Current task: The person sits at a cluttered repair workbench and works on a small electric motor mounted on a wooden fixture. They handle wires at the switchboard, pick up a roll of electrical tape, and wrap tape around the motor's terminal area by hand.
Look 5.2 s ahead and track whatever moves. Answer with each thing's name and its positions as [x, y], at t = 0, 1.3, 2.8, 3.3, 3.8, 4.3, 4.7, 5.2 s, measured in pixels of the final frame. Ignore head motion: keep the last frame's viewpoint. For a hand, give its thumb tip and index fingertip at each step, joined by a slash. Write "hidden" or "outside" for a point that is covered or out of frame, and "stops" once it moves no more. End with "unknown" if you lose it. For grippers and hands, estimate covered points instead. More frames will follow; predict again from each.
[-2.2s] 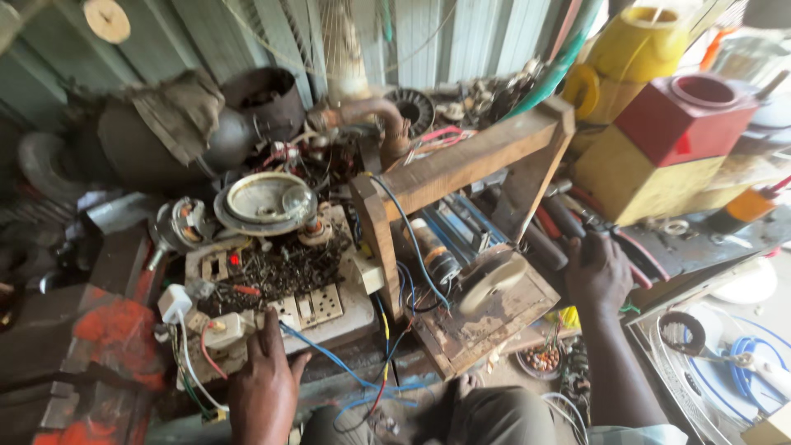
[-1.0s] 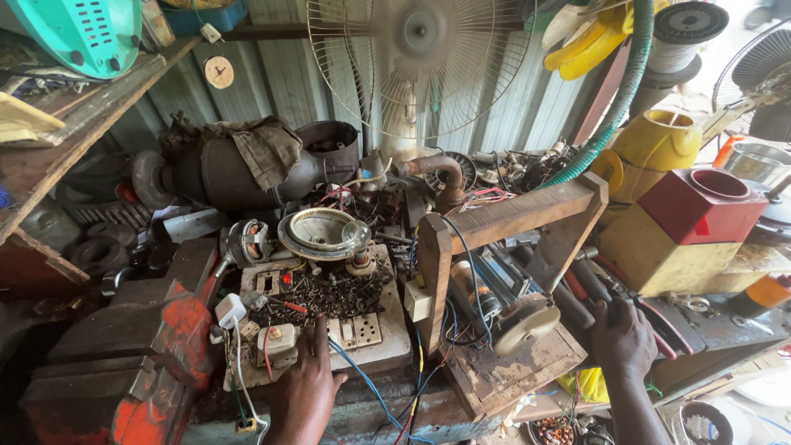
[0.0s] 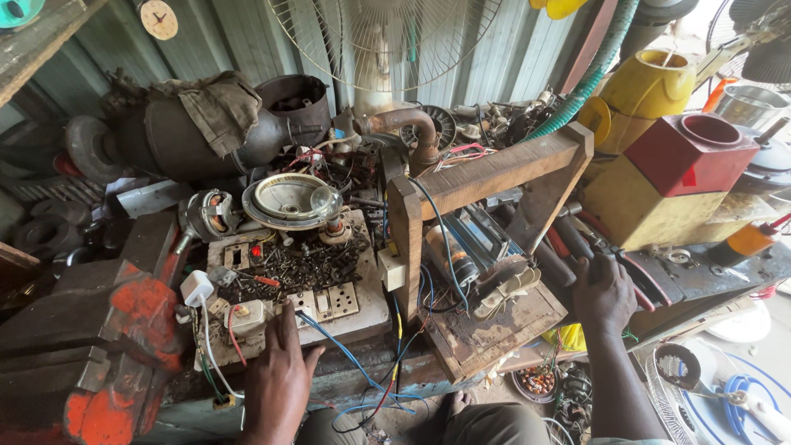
left hand: [322, 346]/[284, 298] [331, 311]/[299, 263] [304, 246]/[273, 200] [308, 241]/[275, 202] [314, 241]/[283, 200] [315, 239]/[285, 198] [314, 239]/[284, 197] [305, 242]/[276, 201]
right hand: [578, 246]/[593, 242] [570, 217]/[584, 214] [515, 172]/[528, 172] [514, 168]/[527, 167] [520, 166]/[533, 166] [521, 166]/[534, 167] [522, 167]/[534, 168] [515, 168]/[528, 167]

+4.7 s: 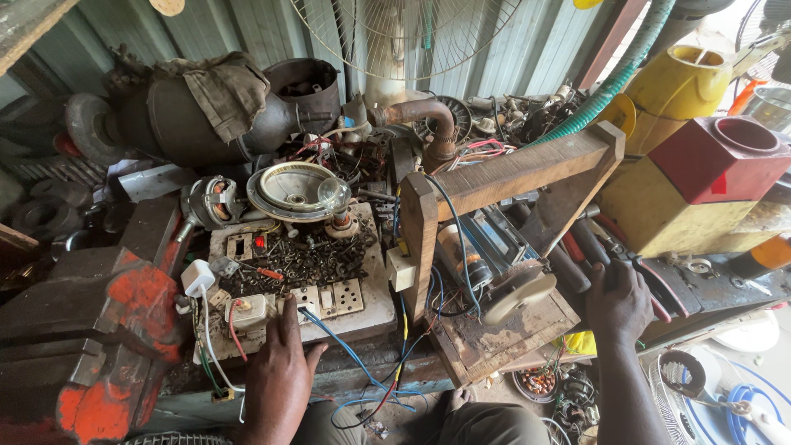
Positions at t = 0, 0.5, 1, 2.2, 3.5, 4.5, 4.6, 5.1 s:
red and black test lead with yellow sleeve: [399, 371] [399, 371] [399, 371] [399, 371] [399, 371] [399, 371] [399, 371] [318, 354]
left hand: [324, 345]/[287, 293] [313, 348]/[277, 296] [290, 352]/[252, 282] [294, 343]/[256, 290] [272, 337]/[228, 279] [335, 405]/[320, 391] [338, 396]/[323, 387] [335, 384]/[334, 364]
right hand: [595, 256]/[610, 255] [587, 256]/[602, 255] [563, 261]/[579, 259] [564, 257]/[583, 253] [531, 247]/[549, 250] outside outside outside/[365, 434]

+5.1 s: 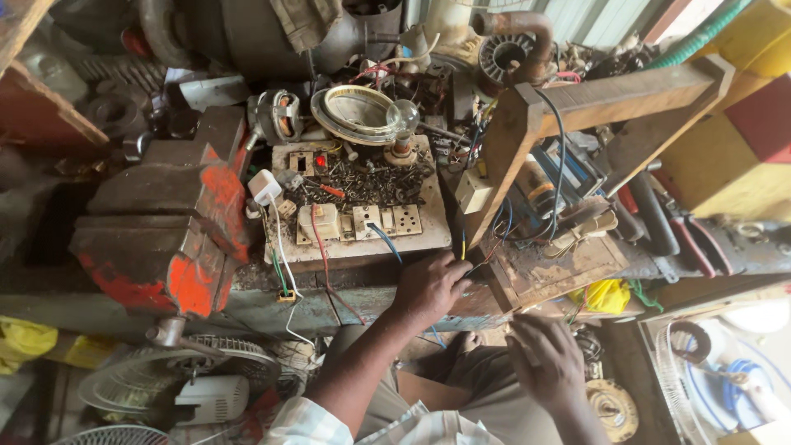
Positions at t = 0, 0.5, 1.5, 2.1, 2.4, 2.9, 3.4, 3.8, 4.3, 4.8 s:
red and black test lead with yellow sleeve: [463, 253] [459, 242] [467, 232] [478, 236] [482, 239] [481, 239] [476, 238] [475, 281] stops
blue and red motor wires: [507, 220] [487, 221] [477, 211] [496, 212] [512, 210] [522, 209] [512, 209] [538, 218] stops
left hand: [471, 283]/[469, 266] [461, 266]/[462, 259] [474, 258]/[476, 243] [485, 267]/[485, 251] [488, 271]/[484, 254] [487, 273]/[482, 254] [481, 271]/[477, 253] [481, 237]/[465, 210] [515, 165]/[495, 156] [552, 188]/[528, 162]
right hand: [512, 336]/[514, 321] [499, 256]/[505, 244] [508, 249]/[514, 238] [520, 252]/[527, 245] [524, 251]/[530, 248] [522, 250]/[527, 248] [520, 248]/[522, 244] [508, 274]/[517, 252] [526, 281]/[533, 276] [549, 290]/[555, 279]

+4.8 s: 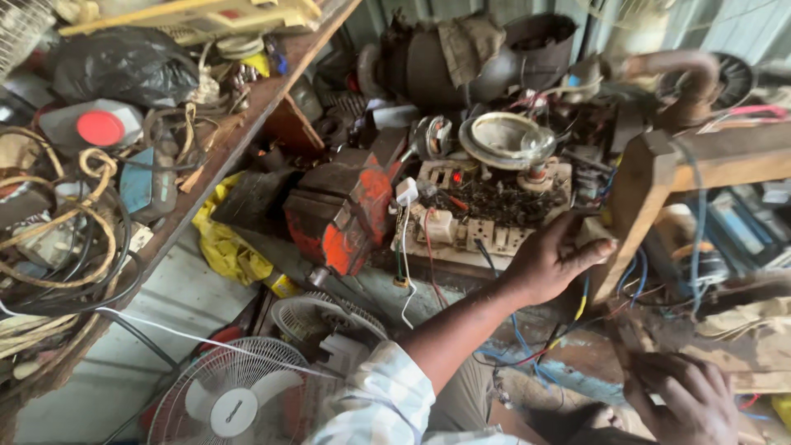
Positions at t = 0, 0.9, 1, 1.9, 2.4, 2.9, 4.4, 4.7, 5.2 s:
blue twin power cord: [515, 324] [515, 324] [515, 324] [525, 298] [542, 214] [574, 187] [542, 244] stops
blue and red motor wires: [639, 272] [639, 272] [639, 272] [639, 272] [639, 272] hidden [617, 295] [615, 294] [632, 298]
left hand: [611, 246]/[604, 214] [575, 348]/[575, 318] [560, 355]/[559, 327] [487, 230]/[491, 231] [545, 79]/[556, 57] [649, 52]/[642, 54] [565, 343]/[569, 334] [576, 332]/[577, 325] [543, 387]/[544, 371]
right hand: [628, 374]/[635, 363] [691, 439]/[706, 435] [688, 442]/[703, 439] outside [589, 429]/[602, 420] [604, 392]/[614, 382] [595, 362]/[604, 324] [600, 355]/[601, 325] [629, 378]/[646, 359]

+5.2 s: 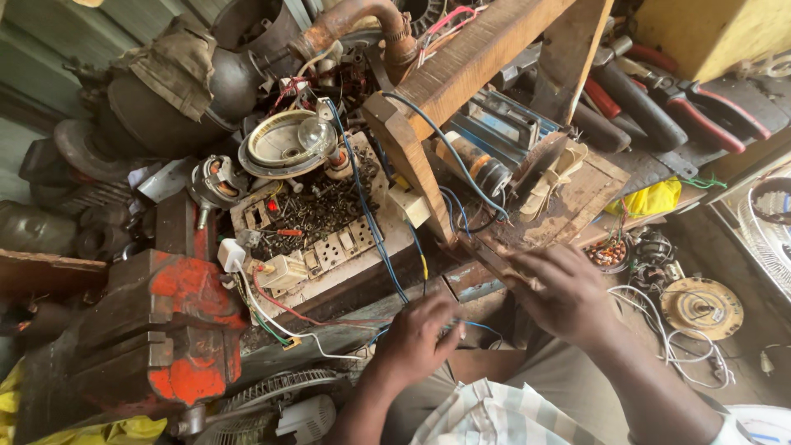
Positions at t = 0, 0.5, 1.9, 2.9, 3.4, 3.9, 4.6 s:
blue wire with yellow sleeve: [447, 145] [447, 145] [438, 180] [271, 77] [199, 277] outside hidden
left hand: [463, 328]/[456, 313] [490, 276]/[492, 250] [490, 221]/[501, 198] [373, 104]/[362, 103] [203, 317]/[197, 311] outside outside/[357, 426]
right hand: [509, 276]/[510, 254] [520, 225]/[513, 227] [521, 238]/[531, 224] [496, 280]/[502, 252] [518, 272]/[517, 256] [487, 369]/[483, 356] [489, 361]/[488, 337]

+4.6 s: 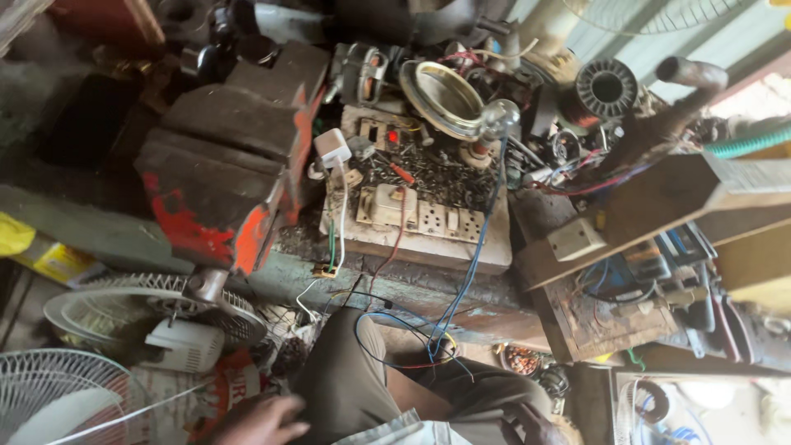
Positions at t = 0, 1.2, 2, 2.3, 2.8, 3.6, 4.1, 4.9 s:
blue and red motor wires: [588, 285] [588, 285] [587, 284] [584, 276] [593, 285] [566, 285] [552, 280] [558, 283]
left hand: [310, 422]/[302, 395] [518, 317]/[524, 299] [586, 312]/[602, 298] [611, 323]/[633, 316] [600, 302]/[616, 295] [579, 329]/[582, 316] [573, 355]/[579, 354] [583, 336]/[600, 320]
right hand: [483, 409]/[492, 387] [529, 390]/[546, 375] [598, 331]/[615, 320] [589, 339]/[621, 330] [658, 376]/[681, 374] [577, 357]/[587, 346] [600, 368]/[615, 356] [577, 323]/[585, 321]

